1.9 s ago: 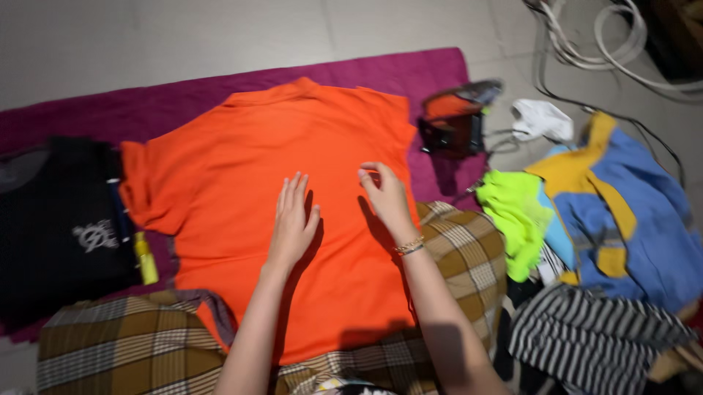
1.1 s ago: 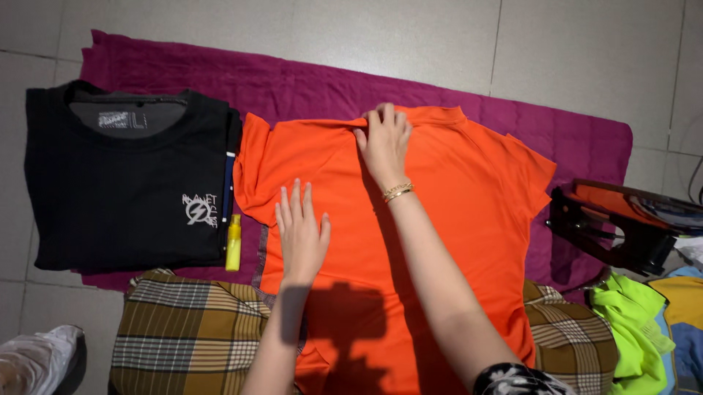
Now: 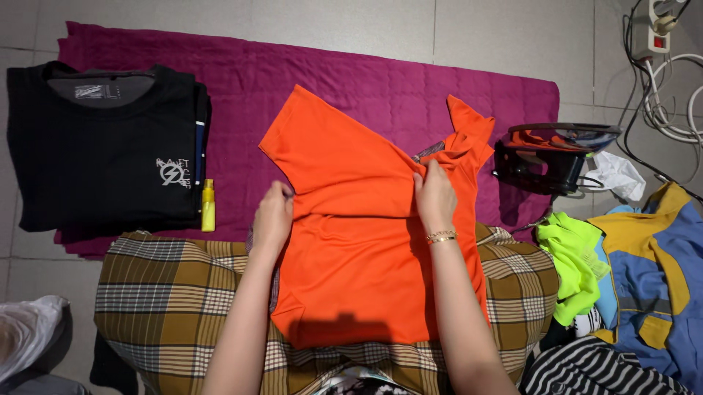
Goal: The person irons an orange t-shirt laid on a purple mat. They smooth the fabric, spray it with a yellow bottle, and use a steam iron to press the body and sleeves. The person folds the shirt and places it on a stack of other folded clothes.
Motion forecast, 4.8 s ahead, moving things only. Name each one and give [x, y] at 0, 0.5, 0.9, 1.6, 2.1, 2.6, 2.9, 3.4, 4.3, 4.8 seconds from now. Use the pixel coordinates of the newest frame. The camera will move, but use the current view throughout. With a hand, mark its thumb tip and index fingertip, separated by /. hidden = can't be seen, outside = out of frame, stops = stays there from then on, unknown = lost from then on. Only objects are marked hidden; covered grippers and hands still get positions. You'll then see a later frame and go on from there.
black and blue iron: [549, 157] [549, 157] [549, 157] [549, 157] [549, 157] [552, 147] [560, 150] [540, 137] [351, 143] [348, 148]
left hand: [290, 196]/[284, 192] [273, 161]/[256, 146] [262, 150]/[250, 152] [289, 170]/[269, 137] [357, 173]/[352, 141] [470, 198]/[473, 166] [470, 193]/[475, 162] [419, 183]/[417, 149] [307, 183]/[280, 154] [307, 182]/[278, 153]
right hand: [414, 175]/[426, 167] [330, 123]/[336, 116] [306, 92]/[311, 95] [305, 150]/[317, 112] [436, 173]/[433, 166] [515, 176]/[526, 170] [532, 178]/[526, 179] [532, 152]/[531, 168] [345, 130]/[369, 134] [351, 144]/[368, 139]

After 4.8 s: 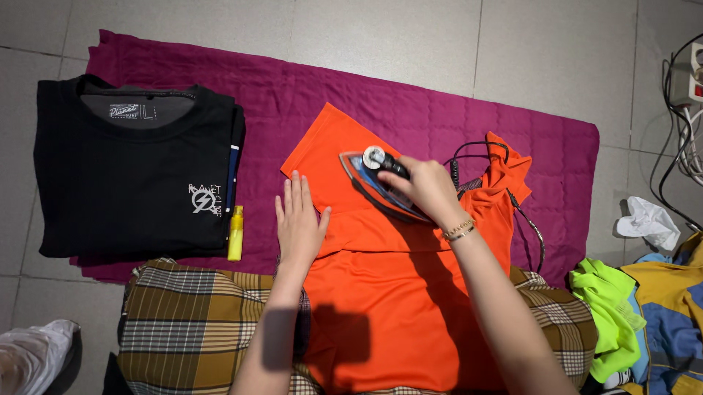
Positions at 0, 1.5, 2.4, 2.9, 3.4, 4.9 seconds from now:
black and blue iron: [384, 184] [348, 159] [321, 192] [298, 182] [337, 149] [390, 169]
left hand: [328, 209]/[301, 177] [323, 201]/[291, 171] [275, 191]/[246, 165] [276, 192]/[248, 166] [319, 207]/[294, 177] [321, 206]/[297, 176]
right hand: [382, 176]/[397, 171] [345, 143]/[370, 146] [313, 184]/[339, 183] [289, 173]/[305, 160] [330, 131]/[358, 140] [383, 152]/[395, 159]

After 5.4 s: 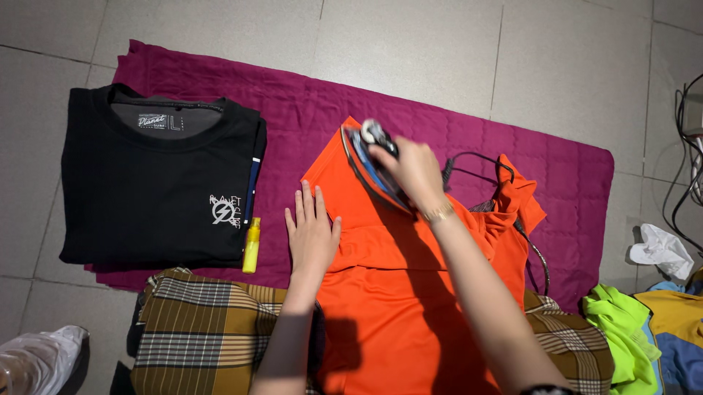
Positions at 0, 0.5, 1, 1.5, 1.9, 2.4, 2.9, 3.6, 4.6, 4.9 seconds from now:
orange t-shirt: [415, 269] [415, 269] [415, 269] [415, 269] [415, 269] [415, 269] [428, 275] [419, 280] [402, 281] [422, 275]
black and blue iron: [377, 165] [389, 200] [424, 175] [588, 210] [667, 229] [654, 224] [623, 245] stops
left hand: [338, 220]/[314, 188] [338, 220]/[314, 188] [339, 219]/[317, 191] [394, 234]/[388, 204] [485, 248]/[484, 215] [489, 250]/[485, 210] [463, 258]/[473, 233] [364, 227]/[359, 208] [376, 179]/[368, 178] [404, 189]/[403, 174]
right hand: [370, 150]/[391, 160] [379, 192]/[392, 179] [424, 153]/[433, 171] [572, 201]/[560, 209] [623, 232]/[625, 229] [587, 236]/[585, 229] [555, 251]/[563, 247] [467, 245]/[483, 230] [497, 173]/[501, 173] [489, 193]/[507, 182]

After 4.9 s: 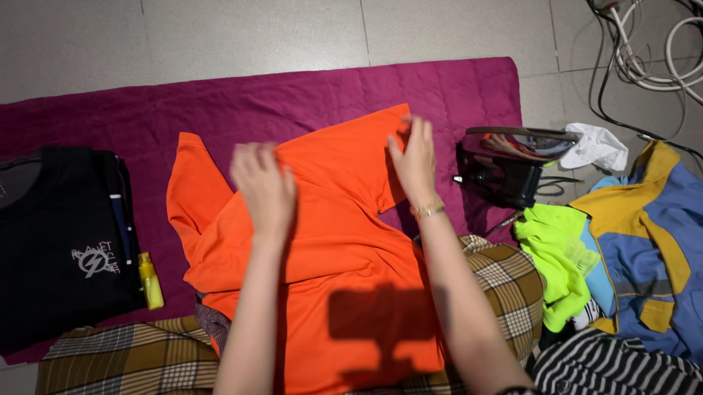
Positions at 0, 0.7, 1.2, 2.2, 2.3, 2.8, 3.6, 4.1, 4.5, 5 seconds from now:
black and blue iron: [507, 165] [507, 165] [507, 165] [407, 188] [408, 184] [407, 183] [398, 181] [377, 181] [370, 167] [361, 167]
left hand: [285, 166]/[275, 151] [371, 226]/[375, 214] [391, 207]/[391, 186] [356, 192]/[334, 163] [355, 195]/[334, 165] [355, 193]/[335, 164] [356, 195]/[336, 166] [344, 195]/[324, 165] [307, 196]/[283, 169] [293, 197]/[267, 171]
right hand: [392, 139]/[405, 122] [419, 178]/[433, 174] [464, 189]/[493, 179] [404, 176]/[417, 167] [408, 168]/[420, 163] [407, 171]/[420, 172] [396, 167]/[408, 161] [373, 176]/[385, 166] [363, 142]/[385, 153] [354, 143]/[381, 156]

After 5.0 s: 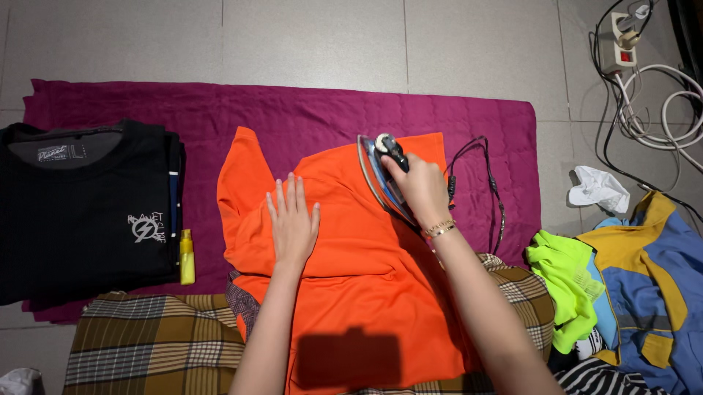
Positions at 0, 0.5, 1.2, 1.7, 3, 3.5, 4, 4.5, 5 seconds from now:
black and blue iron: [389, 179] [374, 179] [379, 187] [377, 187] [362, 184] [344, 168] [364, 182] [333, 180] [331, 195]
left hand: [317, 204]/[297, 178] [317, 203]/[296, 178] [307, 178]/[293, 165] [313, 173]/[307, 166] [301, 207]/[281, 180] [302, 206]/[280, 179] [301, 208]/[279, 181] [298, 204]/[267, 179] [297, 203]/[266, 178]
right hand: [384, 158]/[405, 173] [368, 167]/[393, 174] [374, 178]/[393, 179] [376, 178]/[389, 180] [354, 174]/[373, 175] [333, 150]/[353, 161] [356, 164]/[380, 178] [320, 172]/[335, 161] [320, 193]/[334, 180]

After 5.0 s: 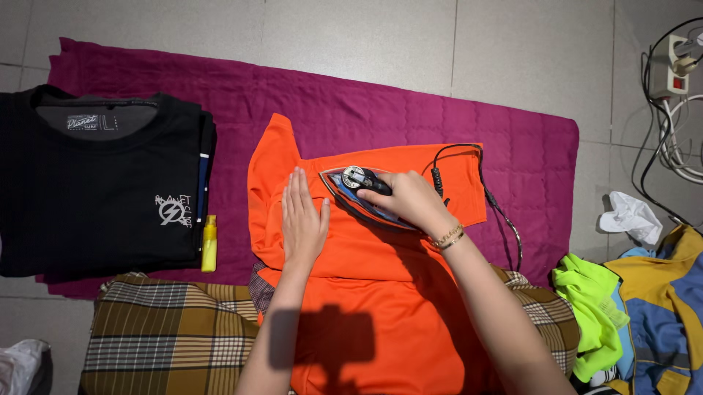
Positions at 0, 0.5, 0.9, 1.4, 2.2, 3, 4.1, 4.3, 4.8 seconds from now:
black and blue iron: [367, 196] [358, 180] [394, 179] [426, 203] [456, 185] [486, 178] [526, 183] [558, 142] [540, 154]
left hand: [327, 199]/[300, 170] [327, 201]/[308, 174] [326, 202]/[309, 174] [326, 202]/[308, 173] [382, 208]/[366, 177] [382, 207]/[366, 176] [424, 215]/[423, 185] stops
right hand: [358, 194]/[371, 182] [348, 166]/[371, 176] [392, 157]/[409, 177] [429, 189]/[443, 201] [460, 165]/[477, 180] [498, 152]/[506, 176] [543, 173]/[538, 190] [563, 157]/[563, 154] [523, 186]/[525, 178]

